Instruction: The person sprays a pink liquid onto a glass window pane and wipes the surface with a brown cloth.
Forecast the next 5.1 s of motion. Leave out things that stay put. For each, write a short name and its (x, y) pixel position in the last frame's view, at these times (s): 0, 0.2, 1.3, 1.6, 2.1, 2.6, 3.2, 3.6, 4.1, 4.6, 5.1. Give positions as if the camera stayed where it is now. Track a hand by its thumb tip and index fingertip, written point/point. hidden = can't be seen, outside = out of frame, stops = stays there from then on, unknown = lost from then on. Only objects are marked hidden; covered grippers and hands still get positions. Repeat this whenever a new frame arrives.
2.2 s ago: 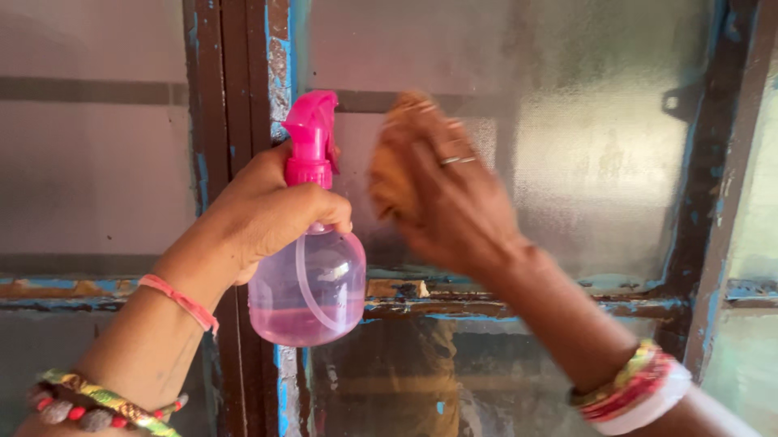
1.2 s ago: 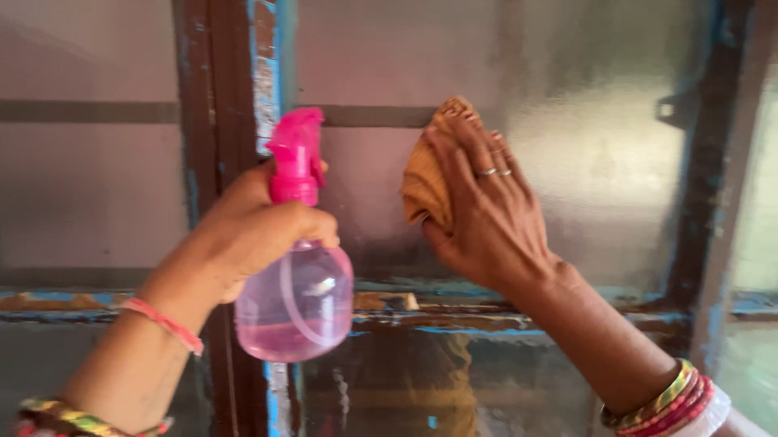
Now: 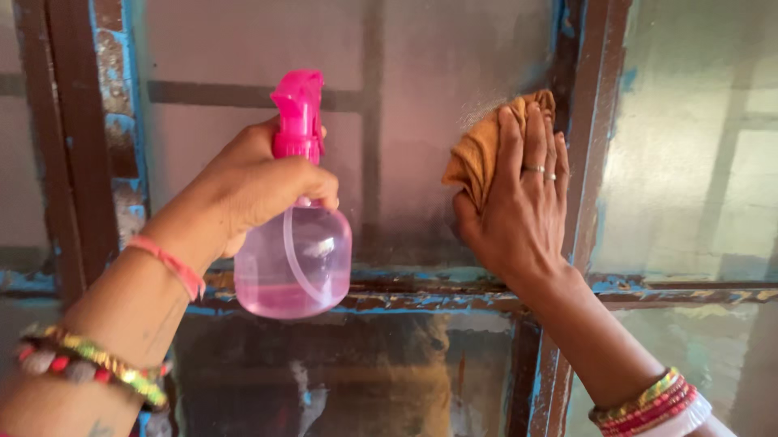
pink spray bottle: (294, 216) (292, 217) (287, 220) (287, 224) (284, 224) (284, 226) stops
brown cloth: (496, 148) (474, 196) (453, 117) (409, 189) (425, 106) (386, 226) (382, 244) (409, 150) (429, 140) (389, 247) (395, 191)
left hand: (330, 195)/(333, 153) (324, 193)/(329, 153) (316, 201)/(323, 159) (315, 202)/(324, 160) (313, 204)/(322, 162) (316, 200)/(322, 161) (316, 199)/(320, 163) (315, 203)/(319, 164) (316, 208)/(319, 167) stops
right hand: (464, 196)/(512, 107) (456, 237)/(491, 153) (442, 184)/(433, 105) (411, 234)/(390, 169) (418, 173)/(398, 96) (402, 262)/(351, 210) (389, 281)/(350, 229) (404, 200)/(395, 122) (426, 200)/(414, 117) (403, 291)/(357, 229) (397, 236)/(377, 173)

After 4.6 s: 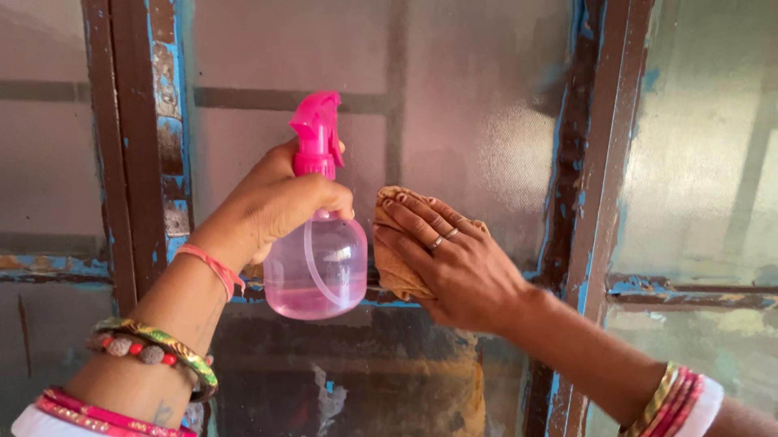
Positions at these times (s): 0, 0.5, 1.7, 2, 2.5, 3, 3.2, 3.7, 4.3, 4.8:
pink spray bottle: (316, 226) (317, 224) (309, 228) (310, 228) (309, 230) (310, 232) (306, 235) (240, 249) (267, 281) (262, 325)
brown cloth: (411, 243) (418, 189) (499, 206) (506, 159) (488, 161) (404, 204) (459, 199) (347, 215) (432, 247) (393, 243)
left hand: (343, 204)/(344, 168) (346, 205)/(350, 167) (341, 203)/(344, 170) (340, 208)/(345, 171) (340, 215)/(345, 173) (338, 220)/(338, 181) (334, 224)/(333, 182) (278, 226)/(269, 192) (307, 267)/(300, 228) (305, 308)/(304, 277)
right hand: (424, 285)/(381, 224) (418, 232)/(400, 172) (491, 247)/(485, 168) (492, 205)/(505, 122) (476, 210)/(472, 129) (413, 252)/(383, 177) (458, 250)/(444, 167) (352, 260)/(322, 197) (444, 298)/(397, 237) (393, 292)/(357, 228)

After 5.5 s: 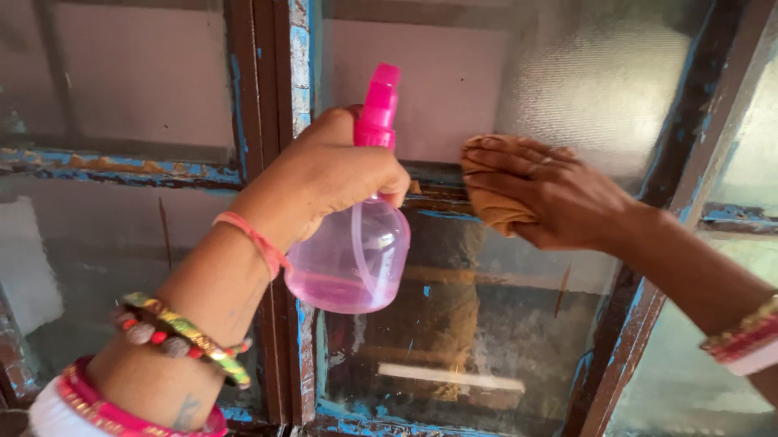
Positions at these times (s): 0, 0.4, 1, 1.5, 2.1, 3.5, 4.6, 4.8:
pink spray bottle: (360, 210) (298, 208) (315, 202) (309, 214) (359, 234) (405, 230) (418, 245) (427, 248)
brown cloth: (501, 182) (375, 183) (441, 191) (388, 175) (538, 177) (579, 151) (573, 154) (601, 151)
left hand: (396, 195)/(386, 164) (334, 192)/(324, 181) (349, 190)/(335, 179) (343, 198)/(336, 174) (400, 210)/(396, 179) (438, 211)/(430, 179) (448, 229)/(434, 197) (461, 228)/(447, 192)
right hand: (499, 228)/(461, 173) (371, 224)/(336, 175) (450, 235)/(403, 182) (381, 221)/(341, 180) (530, 223)/(518, 154) (557, 206)/(580, 122) (547, 205)/(584, 123) (560, 188)/(618, 113)

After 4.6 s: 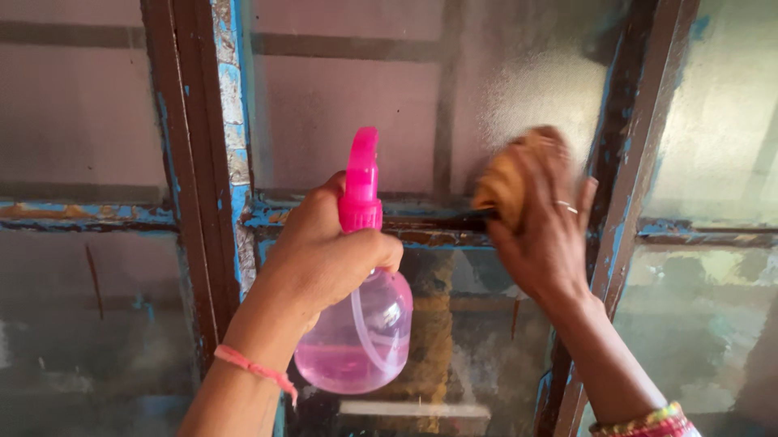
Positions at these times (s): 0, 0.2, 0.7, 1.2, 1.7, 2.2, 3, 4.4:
pink spray bottle: (359, 282) (368, 284) (376, 280) (374, 282) (315, 273) (322, 291) (316, 294) (262, 260)
brown cloth: (517, 177) (541, 174) (545, 176) (517, 176) (380, 175) (541, 175) (491, 170) (326, 202)
left hand: (388, 263)/(374, 230) (401, 262)/(386, 225) (409, 257)/(394, 220) (407, 258)/(392, 223) (348, 247)/(339, 217) (351, 266)/(335, 240) (341, 270)/(326, 250) (294, 237)/(293, 221)
right hand: (498, 227)/(523, 147) (508, 210)/(553, 137) (516, 216)/(558, 142) (499, 215)/(529, 139) (367, 222)/(351, 159) (516, 211)/(557, 134) (473, 210)/(520, 134) (290, 254)/(273, 189)

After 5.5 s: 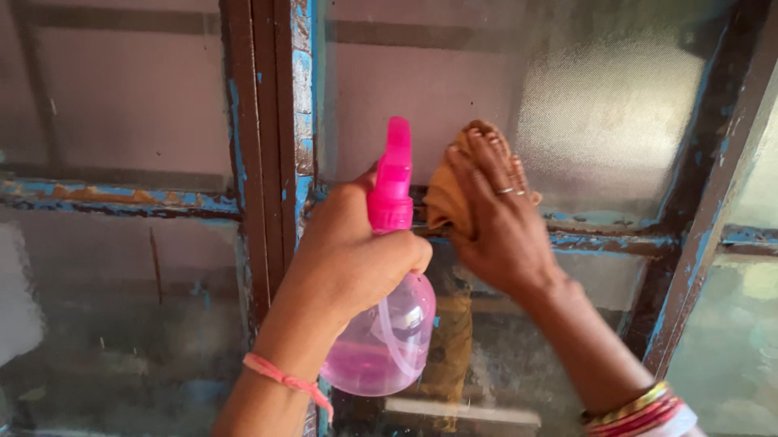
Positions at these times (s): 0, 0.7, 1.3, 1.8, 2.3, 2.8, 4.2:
pink spray bottle: (385, 280) (415, 282) (413, 298) (373, 312) (375, 309) (396, 306) (414, 310)
brown cloth: (469, 180) (522, 193) (497, 190) (482, 194) (422, 211) (560, 185) (600, 183)
left hand: (414, 257)/(402, 224) (446, 258)/(432, 219) (442, 275)/(426, 246) (398, 283)/(388, 254) (399, 273)/(401, 231) (425, 269)/(414, 216) (440, 275)/(425, 196)
right hand: (462, 225)/(459, 144) (519, 233)/(527, 154) (494, 234)/(495, 150) (468, 246)/(460, 170) (388, 262)/(366, 197) (543, 223)/(581, 141) (568, 213)/(623, 138)

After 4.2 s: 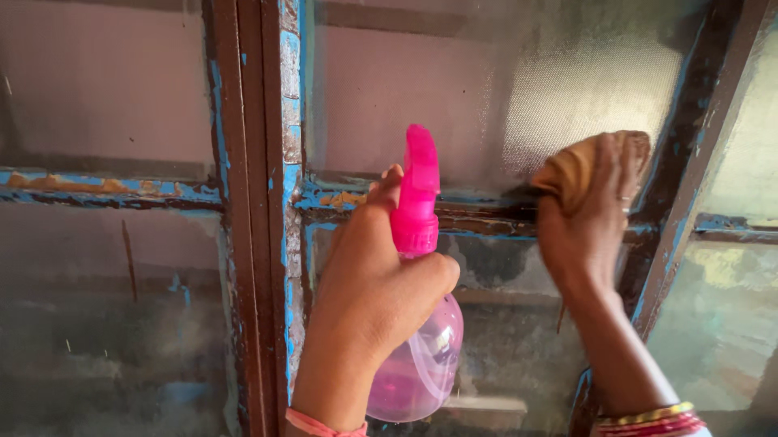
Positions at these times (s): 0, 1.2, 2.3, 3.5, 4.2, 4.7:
pink spray bottle: (413, 299) (343, 261) (378, 237) (482, 279) (405, 277) (336, 272)
brown cloth: (586, 172) (395, 177) (482, 168) (599, 174) (448, 183) (536, 151)
left hand: (439, 262)/(422, 183) (381, 233)/(369, 213) (413, 218)/(397, 194) (513, 258)/(506, 219) (437, 250)/(420, 223) (371, 243)/(362, 211)
right hand: (555, 202)/(608, 129) (363, 232)/(348, 171) (468, 210)/(470, 129) (588, 214)/(602, 137) (438, 228)/(417, 155) (509, 184)/(559, 114)

